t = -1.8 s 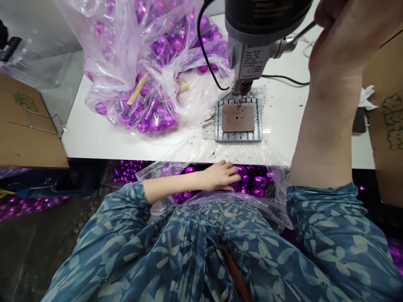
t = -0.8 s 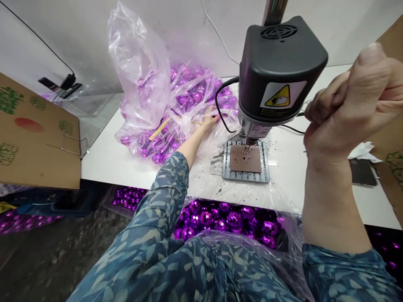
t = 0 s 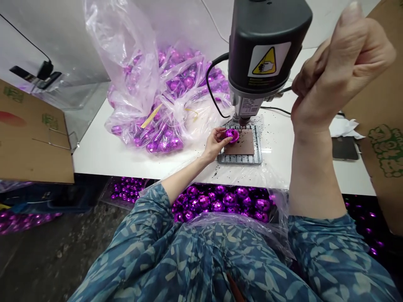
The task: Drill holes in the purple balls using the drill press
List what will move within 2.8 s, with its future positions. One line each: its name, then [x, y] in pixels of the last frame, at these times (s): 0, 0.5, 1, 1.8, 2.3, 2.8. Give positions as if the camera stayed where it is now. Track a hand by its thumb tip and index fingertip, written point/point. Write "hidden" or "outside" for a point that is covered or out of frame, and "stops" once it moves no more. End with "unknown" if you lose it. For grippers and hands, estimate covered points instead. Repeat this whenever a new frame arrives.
shiny purple ball: [232, 135] [237, 136] [237, 136] [238, 136] [237, 135] [240, 139]
left hand: [234, 136]/[226, 130] [240, 142]/[233, 132] [240, 142]/[233, 133] [239, 140]/[234, 130] [236, 137]/[233, 129] [243, 146]/[237, 133]
right hand: [366, 4]/[331, 68] [364, 8]/[328, 71] outside/[340, 41] unknown

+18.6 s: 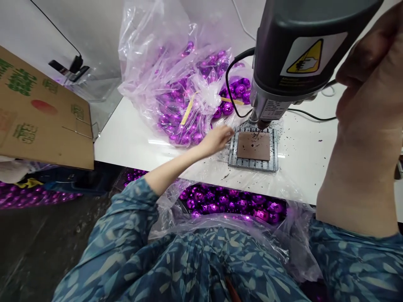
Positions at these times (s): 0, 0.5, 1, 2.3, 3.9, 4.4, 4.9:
drill press feed lever with red knob: hidden hidden [329, 85] [322, 96] hidden hidden [326, 92]
shiny purple ball: hidden [227, 104] [235, 134] [255, 142] [237, 174] hidden hidden
shiny purple ball: hidden hidden [217, 122] [217, 122] [217, 122] [217, 117] [242, 136]
left hand: [229, 136]/[234, 138] [235, 109]/[232, 103] [234, 128]/[231, 127] [257, 150]/[254, 135] [242, 183]/[240, 170] [226, 122]/[226, 113] [242, 131]/[242, 127]

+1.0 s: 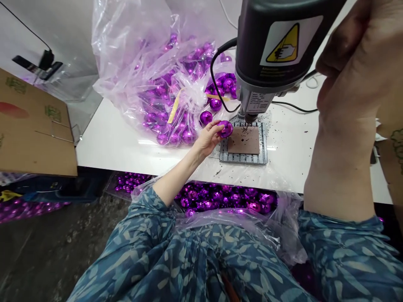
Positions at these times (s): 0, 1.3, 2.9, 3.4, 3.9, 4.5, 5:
drill press feed lever with red knob: [310, 75] [304, 86] hidden hidden [307, 82] stops
shiny purple ball: [225, 129] [245, 136] [229, 169] hidden hidden hidden hidden
shiny purple ball: [206, 118] [206, 118] [206, 118] [206, 113] [232, 131] [240, 135] [245, 136]
left hand: [224, 123]/[221, 123] [247, 144]/[243, 130] [234, 178]/[231, 165] [216, 117]/[216, 109] [231, 126]/[232, 122] [241, 142]/[242, 126] [247, 145]/[245, 129]
right hand: outside outside/[336, 22] unknown

